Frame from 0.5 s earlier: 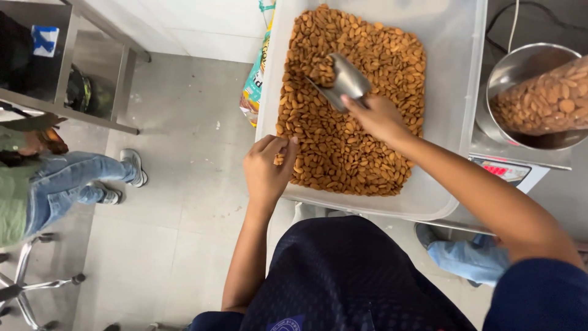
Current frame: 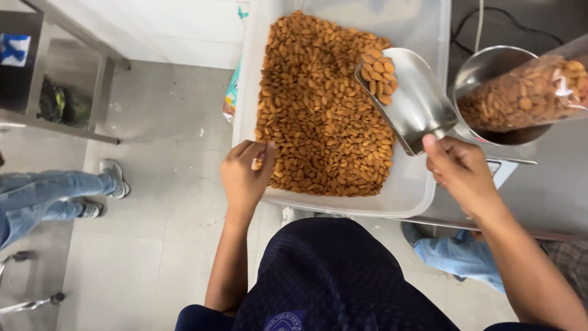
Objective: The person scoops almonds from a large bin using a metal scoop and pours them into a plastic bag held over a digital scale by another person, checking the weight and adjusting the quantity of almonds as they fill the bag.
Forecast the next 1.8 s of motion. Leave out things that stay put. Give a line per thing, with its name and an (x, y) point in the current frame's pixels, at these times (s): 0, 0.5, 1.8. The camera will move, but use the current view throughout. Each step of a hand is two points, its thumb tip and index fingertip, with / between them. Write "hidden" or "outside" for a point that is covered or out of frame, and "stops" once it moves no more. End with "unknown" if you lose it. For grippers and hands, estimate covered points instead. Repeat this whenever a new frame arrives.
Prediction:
metal scoop: (409, 99) (572, 131) outside
right hand: (429, 141)/(430, 167) (497, 225)/(491, 227) (486, 216)/(472, 222)

